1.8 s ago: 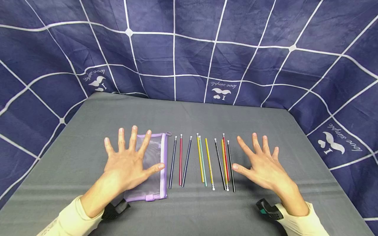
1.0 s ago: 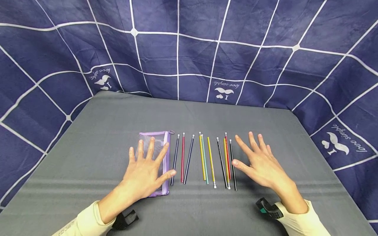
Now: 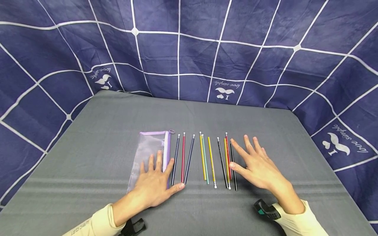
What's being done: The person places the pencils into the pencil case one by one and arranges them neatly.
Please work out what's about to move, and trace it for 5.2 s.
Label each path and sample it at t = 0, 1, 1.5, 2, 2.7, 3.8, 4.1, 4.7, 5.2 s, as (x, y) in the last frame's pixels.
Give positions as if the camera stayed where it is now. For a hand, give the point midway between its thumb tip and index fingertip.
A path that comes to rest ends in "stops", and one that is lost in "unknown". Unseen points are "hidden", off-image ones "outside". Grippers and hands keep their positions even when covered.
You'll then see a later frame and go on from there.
left hand: (175, 173) (164, 167) (161, 166) (158, 164) stops
right hand: (229, 153) (233, 147) (239, 141) (239, 146) (234, 157) (232, 161) (233, 161) (235, 162) (238, 159)

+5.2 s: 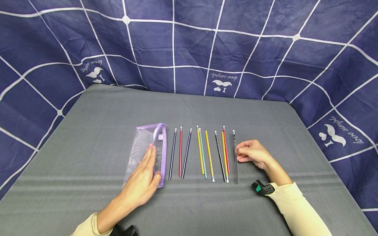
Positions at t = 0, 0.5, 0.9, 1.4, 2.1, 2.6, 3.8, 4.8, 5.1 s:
black pencil: (236, 156) (232, 153) (225, 152) (216, 150) (206, 150) (197, 150) (176, 152) (166, 148) (163, 148)
right hand: (236, 153) (232, 150) (225, 148) (216, 147) (204, 146) (196, 146) (174, 148) (164, 145) (160, 148)

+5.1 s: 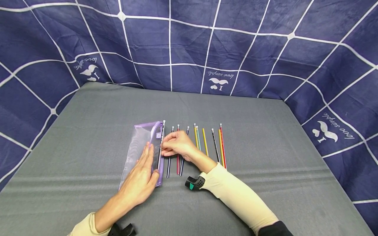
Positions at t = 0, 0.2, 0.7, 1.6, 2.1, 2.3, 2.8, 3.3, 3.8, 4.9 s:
black pencil: (161, 146) (159, 148) (143, 152) stops
right hand: (158, 147) (155, 149) (151, 150) (156, 145) (163, 144) (165, 143) (173, 144) (181, 143) (189, 142) (209, 139)

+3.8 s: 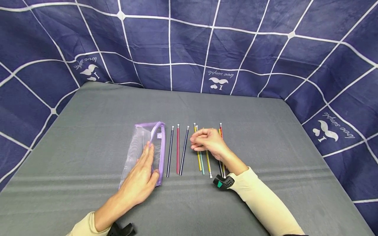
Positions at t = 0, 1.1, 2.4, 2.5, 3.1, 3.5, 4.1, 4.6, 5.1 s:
right hand: (188, 141) (209, 138) (221, 142) (221, 142) (221, 143) (224, 144) (225, 146) (227, 144) (226, 141)

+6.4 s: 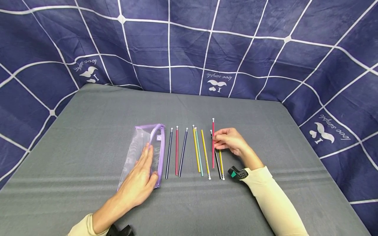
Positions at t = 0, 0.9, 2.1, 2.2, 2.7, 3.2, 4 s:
red pencil: (213, 143) (204, 142) (191, 141) (190, 141) (182, 142) (173, 144) (163, 147)
right hand: (211, 139) (203, 138) (189, 138) (188, 138) (181, 138) (171, 141) (159, 147)

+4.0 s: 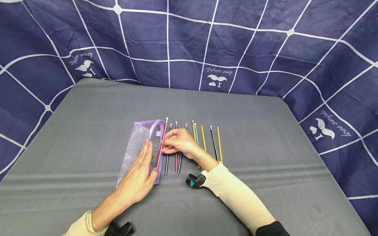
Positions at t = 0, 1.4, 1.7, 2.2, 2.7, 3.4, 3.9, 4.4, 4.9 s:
red pencil: (162, 144) (139, 149) stops
right hand: (159, 144) (150, 145) (153, 144) (162, 142) (175, 140) (189, 137) (201, 134) (211, 130) (218, 133)

